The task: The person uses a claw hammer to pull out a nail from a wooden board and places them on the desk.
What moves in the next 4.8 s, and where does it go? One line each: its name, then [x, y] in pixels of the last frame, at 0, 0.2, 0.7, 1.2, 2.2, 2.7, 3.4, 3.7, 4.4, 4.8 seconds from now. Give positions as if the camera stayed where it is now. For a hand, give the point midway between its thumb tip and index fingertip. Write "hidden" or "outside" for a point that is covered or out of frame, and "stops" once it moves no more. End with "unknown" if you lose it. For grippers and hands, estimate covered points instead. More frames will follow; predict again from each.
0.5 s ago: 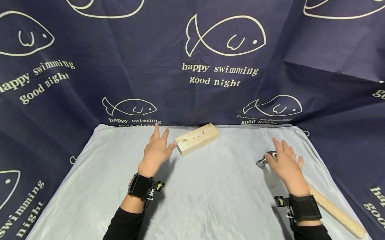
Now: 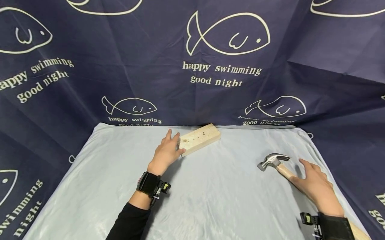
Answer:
wooden block: [199, 139] [199, 139] [199, 139] [199, 139] [199, 140] [197, 144] [195, 152] [195, 158] [197, 163] [197, 165]
claw hammer with wooden handle: [309, 189] [309, 189] [308, 188] [307, 188] [308, 188] [308, 187] [305, 183] [303, 181] [300, 179] [300, 178]
small metal nail: [204, 133] [204, 133] [204, 133] [204, 133] [203, 134] [202, 138] [200, 146] [200, 151] [200, 156] [200, 159]
left hand: [179, 141] [181, 142] [183, 144] [180, 145] [182, 149] [180, 157] [177, 167] [176, 172] [177, 180] [177, 183]
right hand: [297, 167] [299, 174] [297, 184] [297, 184] [297, 181] [296, 180] [294, 177] [290, 175] [287, 172] [287, 171]

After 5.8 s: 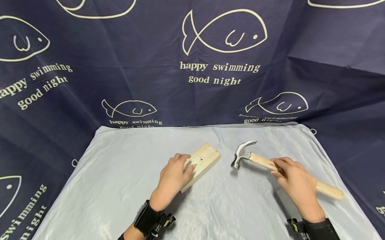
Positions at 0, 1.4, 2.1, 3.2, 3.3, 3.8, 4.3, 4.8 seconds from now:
claw hammer with wooden handle: [285, 171] [259, 170] [258, 170] [250, 148] [250, 146] [253, 150] [255, 155] [255, 157]
left hand: [190, 163] [212, 162] [210, 168] [199, 156] [198, 155] [198, 154] [198, 156] [199, 159]
right hand: [271, 167] [246, 172] [243, 172] [247, 164] [249, 164] [252, 155] stops

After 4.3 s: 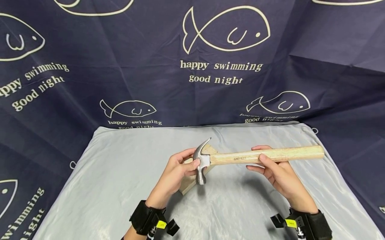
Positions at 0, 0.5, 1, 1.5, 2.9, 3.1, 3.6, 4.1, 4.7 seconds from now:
wooden block: [194, 174] [194, 174] [194, 174] [198, 168] [202, 172] [200, 172] stops
claw hammer with wooden handle: [258, 156] [258, 158] [259, 157] [266, 155] [233, 149] [225, 145] [217, 140] [212, 138] [209, 137]
left hand: [199, 157] [201, 160] [200, 159] [187, 178] [190, 189] [190, 186] [181, 183] stops
right hand: [255, 154] [252, 155] [255, 153] [260, 150] [226, 148] [219, 143] [212, 135] [207, 133] [203, 131]

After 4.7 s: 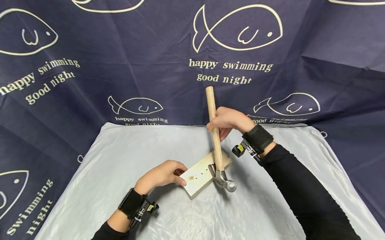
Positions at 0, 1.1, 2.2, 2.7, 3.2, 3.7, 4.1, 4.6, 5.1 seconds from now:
claw hammer with wooden handle: [216, 137] [215, 134] [216, 135] [221, 137] [227, 140] [229, 140] [232, 142] stops
right hand: [210, 130] [209, 127] [210, 132] [216, 138] [221, 141] [224, 143] [226, 145] stops

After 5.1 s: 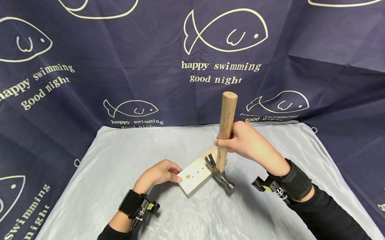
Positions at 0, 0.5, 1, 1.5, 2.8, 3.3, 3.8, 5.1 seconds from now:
small metal nail: [211, 162] [209, 161] [208, 161] [208, 159] [200, 161] [199, 162] [198, 161] [168, 163]
left hand: [179, 180] [179, 180] [180, 180] [181, 179] [200, 167] [198, 166] [196, 164] [165, 166]

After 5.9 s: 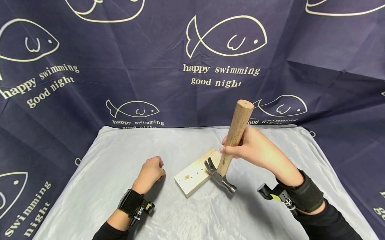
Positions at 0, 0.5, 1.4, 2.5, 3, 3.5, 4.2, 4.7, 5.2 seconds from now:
claw hammer with wooden handle: [232, 146] [229, 147] [228, 150] [224, 151] [221, 151] [212, 154] [205, 157] [204, 154] [196, 148]
left hand: [159, 171] [159, 172] [162, 169] [200, 153] [210, 166] [204, 172] [202, 171] [198, 171] [193, 163]
right hand: [222, 148] [219, 149] [219, 151] [215, 152] [209, 156] [200, 160] [194, 162] [196, 159] [203, 154]

